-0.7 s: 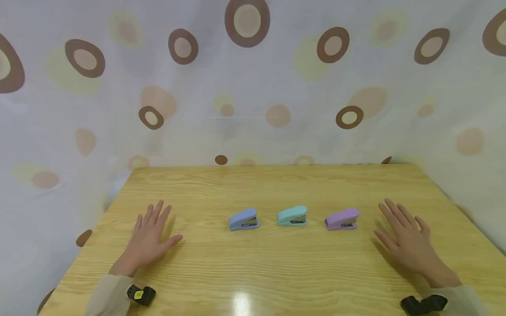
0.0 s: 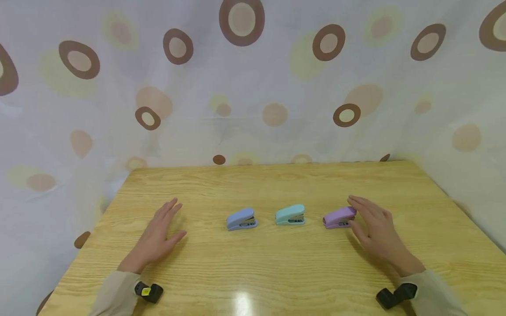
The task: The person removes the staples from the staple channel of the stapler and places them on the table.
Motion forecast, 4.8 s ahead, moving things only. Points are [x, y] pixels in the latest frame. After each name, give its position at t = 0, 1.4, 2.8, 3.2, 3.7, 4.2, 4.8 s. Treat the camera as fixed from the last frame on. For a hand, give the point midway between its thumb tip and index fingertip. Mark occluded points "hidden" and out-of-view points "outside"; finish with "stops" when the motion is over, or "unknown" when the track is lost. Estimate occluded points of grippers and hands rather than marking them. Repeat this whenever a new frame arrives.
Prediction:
left hand: [193, 217] [238, 218] [253, 212] stops
right hand: [350, 210] [300, 211] [260, 216] [259, 221] stops

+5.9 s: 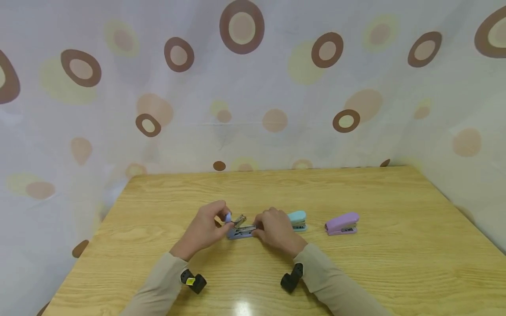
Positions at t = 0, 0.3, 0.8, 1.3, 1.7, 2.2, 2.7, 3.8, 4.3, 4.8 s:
blue stapler: [239, 229] [236, 230] [233, 231] [229, 231] [229, 230] [230, 229] [227, 227] [229, 226] [231, 223] [233, 223]
strip of staples: hidden hidden hidden hidden hidden hidden hidden [262, 241] [269, 258] [276, 265]
left hand: [237, 221] [232, 221] [222, 224] stops
right hand: [259, 227] [258, 228] [258, 228] [257, 227] [254, 227] [254, 228] [252, 228] [262, 240] [270, 255] [276, 261]

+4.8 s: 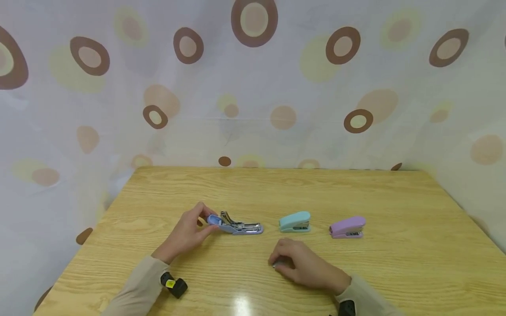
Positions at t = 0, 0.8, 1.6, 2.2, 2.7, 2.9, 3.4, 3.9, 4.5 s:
left hand: [223, 221] [231, 205] [275, 206] [306, 217] [309, 217] [309, 217] [309, 218] [305, 218] [295, 215]
right hand: [277, 262] [296, 233] [313, 214] [313, 217] [310, 223] stops

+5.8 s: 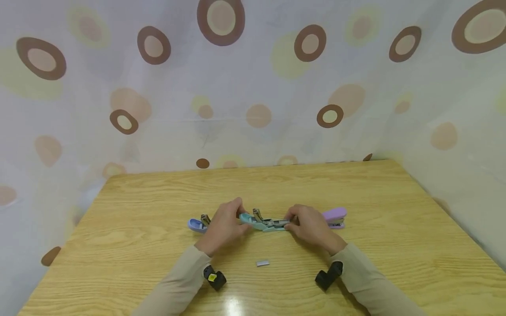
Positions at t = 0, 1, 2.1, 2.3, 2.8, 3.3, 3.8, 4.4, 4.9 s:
left hand: [254, 220] [254, 220] [255, 219] [255, 219] [255, 219] [255, 218] [258, 213] [274, 210] [291, 207]
right hand: [289, 221] [285, 222] [285, 219] [281, 228] [280, 251] [279, 255] [281, 242] [294, 222] [326, 207]

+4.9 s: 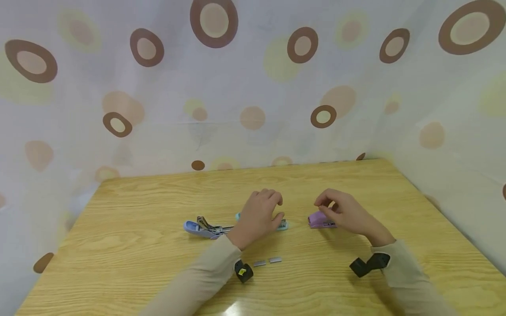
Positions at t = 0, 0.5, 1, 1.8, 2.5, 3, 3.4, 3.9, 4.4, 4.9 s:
purple stapler: [321, 220] [321, 220] [329, 214] [335, 217] [332, 215] [325, 216] [322, 218] [312, 218] [317, 219] [325, 219]
left hand: [286, 207] [311, 209] [326, 211] [339, 213] [336, 210] [325, 207] [315, 209] [302, 210] [311, 204] [325, 213]
right hand: [321, 206] [331, 205] [330, 216] [329, 218] stops

